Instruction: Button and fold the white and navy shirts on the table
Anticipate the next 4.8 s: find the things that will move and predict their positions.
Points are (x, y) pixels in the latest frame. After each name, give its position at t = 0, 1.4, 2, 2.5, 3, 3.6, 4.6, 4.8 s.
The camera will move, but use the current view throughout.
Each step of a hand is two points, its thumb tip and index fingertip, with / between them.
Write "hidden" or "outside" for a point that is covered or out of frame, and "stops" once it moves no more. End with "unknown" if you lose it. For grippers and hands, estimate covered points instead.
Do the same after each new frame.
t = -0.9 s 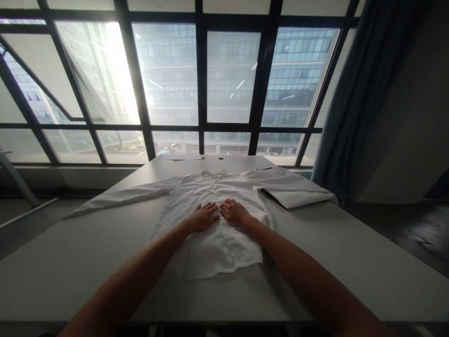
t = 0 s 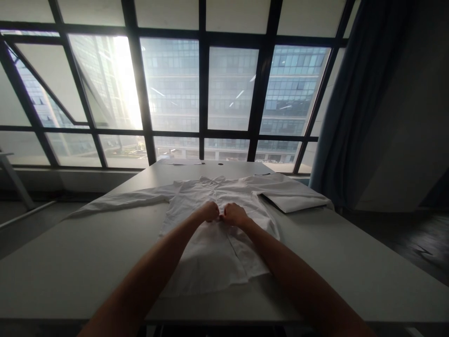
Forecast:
left hand: (218, 215)/(219, 219) (223, 210)/(223, 213) (223, 209)/(223, 211) (224, 208)/(221, 212) (224, 208)/(222, 213) (221, 210)/(222, 214) (218, 212)/(222, 207) (219, 211)/(221, 209)

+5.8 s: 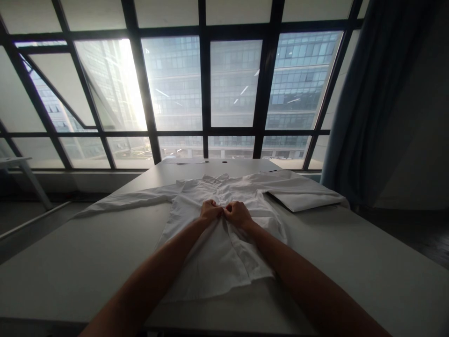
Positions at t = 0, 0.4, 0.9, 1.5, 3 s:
left hand: (222, 211)/(216, 207) (222, 212)/(217, 209) (223, 211)/(222, 213) (225, 207)/(220, 210) (257, 287)/(257, 252)

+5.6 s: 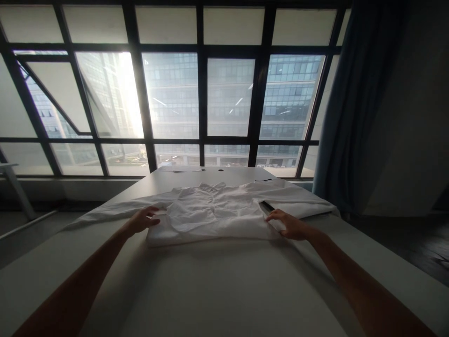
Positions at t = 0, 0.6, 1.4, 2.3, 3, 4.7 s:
white long-sleeved shirt: (214, 213) (209, 214) (217, 215) (218, 236) (217, 235) (217, 227)
left hand: (163, 220)/(159, 212) (157, 206)/(153, 199) unknown
right hand: (280, 232)/(267, 222) (255, 230)/(255, 226) (273, 216)/(276, 213) (269, 232)/(271, 236) (234, 227)/(233, 223) (222, 201)/(227, 196)

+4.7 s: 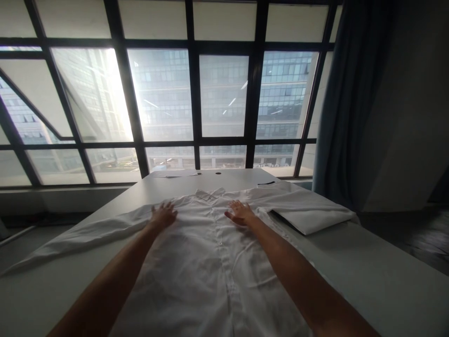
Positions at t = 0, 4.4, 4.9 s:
right hand: (224, 213)/(228, 205) (211, 259)/(213, 259) (243, 270)/(250, 258)

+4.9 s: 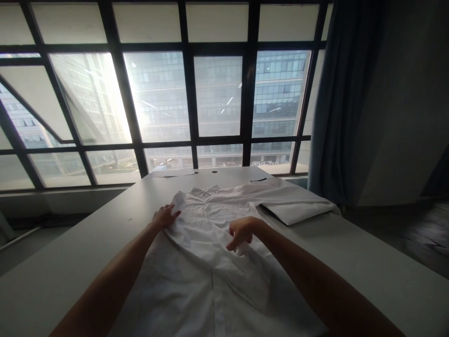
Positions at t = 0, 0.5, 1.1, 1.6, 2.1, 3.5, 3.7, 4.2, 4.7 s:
left hand: (179, 211)/(174, 205) (176, 216)/(171, 210) (189, 224)/(187, 212) (194, 229)/(193, 217) unknown
right hand: (228, 254)/(236, 245) (254, 269)/(247, 258) (214, 288)/(204, 239) (206, 249)/(205, 227) (232, 252)/(235, 250) (212, 249)/(208, 229) (209, 257)/(202, 232) (209, 276)/(195, 243) (207, 269)/(198, 243)

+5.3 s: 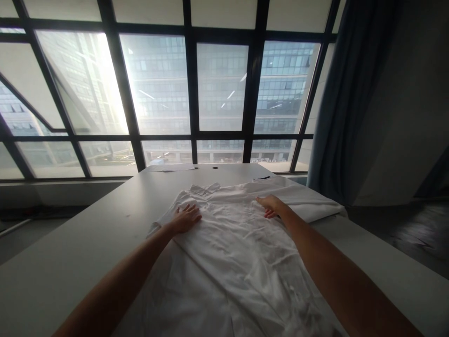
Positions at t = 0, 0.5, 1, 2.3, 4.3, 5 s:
white long-sleeved shirt: (220, 245) (220, 246) (219, 243) (210, 264) (215, 234) (217, 231)
left hand: (200, 215)/(199, 208) (201, 218)/(200, 210) (196, 206)/(198, 207) (152, 287)/(167, 276) (193, 203)/(195, 199) (196, 200)/(197, 201)
right hand: (253, 197)/(261, 205) (288, 186)/(292, 187) (279, 164)/(281, 158) (237, 230)/(237, 235) (236, 195)/(229, 192) (234, 179)/(232, 183)

